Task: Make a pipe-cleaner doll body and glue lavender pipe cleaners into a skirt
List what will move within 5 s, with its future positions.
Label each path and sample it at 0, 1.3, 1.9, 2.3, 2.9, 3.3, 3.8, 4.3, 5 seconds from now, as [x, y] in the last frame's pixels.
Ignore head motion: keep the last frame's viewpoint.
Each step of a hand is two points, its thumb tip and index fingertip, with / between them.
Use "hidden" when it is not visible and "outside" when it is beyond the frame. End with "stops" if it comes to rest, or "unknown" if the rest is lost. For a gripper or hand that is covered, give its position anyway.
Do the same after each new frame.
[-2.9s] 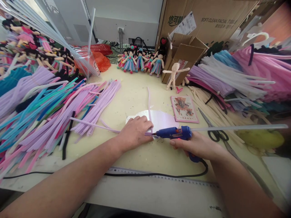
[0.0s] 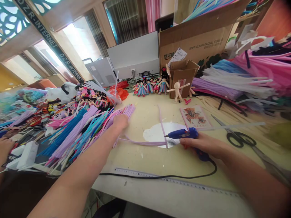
blue hot glue gun: [186, 134] [188, 133] [189, 131] [194, 127] [191, 134] [189, 136] stops
lavender pipe cleaner: hidden [144, 129] [134, 131] [133, 133] [130, 134] [130, 136] stops
left hand: [127, 122]/[126, 120] [141, 128]/[141, 130] [156, 134]/[156, 136] [160, 136]/[159, 136] [152, 134]/[155, 135] [157, 138]/[155, 138] [156, 139]/[157, 140] stops
right hand: [178, 139]/[183, 145] [179, 139]/[182, 143] [179, 135]/[184, 140] [184, 130]/[187, 137] [182, 140]/[186, 145] [180, 142]/[188, 149] [179, 142]/[187, 148] [178, 142]/[188, 148] [178, 142]/[193, 150]

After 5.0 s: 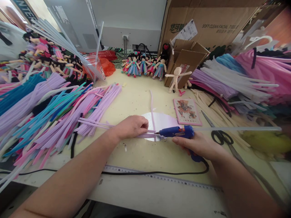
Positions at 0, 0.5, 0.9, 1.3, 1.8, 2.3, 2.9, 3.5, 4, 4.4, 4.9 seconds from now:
left hand: [145, 130]/[145, 132] [145, 130]/[144, 132] [145, 131]/[144, 133] [145, 131]/[144, 133] [145, 132]/[144, 133] [149, 133]/[146, 134] [148, 133]/[146, 134] [150, 136]/[146, 135] stops
right hand: [170, 137]/[183, 147] [170, 137]/[184, 147] [171, 136]/[179, 143] [172, 135]/[178, 142] [170, 137]/[178, 143] [169, 137]/[180, 145] stops

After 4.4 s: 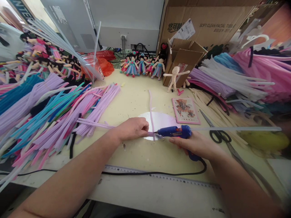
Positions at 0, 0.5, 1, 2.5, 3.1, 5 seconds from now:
blue hot glue gun: [178, 132] [178, 132] [180, 131] [179, 133] [179, 133] [183, 121]
lavender pipe cleaner: [112, 127] [112, 127] [113, 127] [112, 127] [113, 127] [122, 132]
left hand: [150, 134]/[145, 134] [150, 134]/[145, 134] [151, 134]/[145, 134] [150, 134]/[145, 134] [150, 134]/[145, 134] [111, 95]/[110, 93]
right hand: [168, 138]/[178, 144] [168, 138]/[178, 144] [168, 137]/[178, 144] [168, 139]/[179, 146] [168, 139]/[178, 144] [174, 125]/[172, 131]

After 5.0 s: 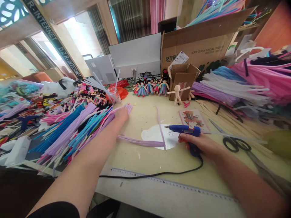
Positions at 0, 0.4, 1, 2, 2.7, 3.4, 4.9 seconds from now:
blue hot glue gun: [188, 130] [188, 130] [189, 131] [187, 135] [186, 139] stops
lavender pipe cleaner: hidden [114, 110] [115, 101] [131, 132] [131, 135] stops
left hand: [127, 114]/[126, 112] [129, 114]/[128, 113] [114, 89]/[112, 86] [157, 137]/[156, 139] [157, 138]/[157, 140] stops
right hand: [180, 134]/[181, 140] [180, 134]/[181, 141] [179, 134]/[180, 141] [177, 138]/[181, 145] [177, 141]/[184, 149] stops

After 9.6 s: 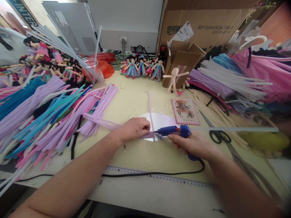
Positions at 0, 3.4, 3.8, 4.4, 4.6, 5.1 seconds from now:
blue hot glue gun: [178, 131] [187, 121] stops
lavender pipe cleaner: [117, 125] [123, 130] stops
lavender pipe cleaner: hidden hidden hidden [86, 90] [77, 87] [121, 100]
left hand: [148, 131]/[147, 133] [102, 91]/[104, 93] unknown
right hand: [168, 135]/[174, 142] [179, 120]/[175, 130] stops

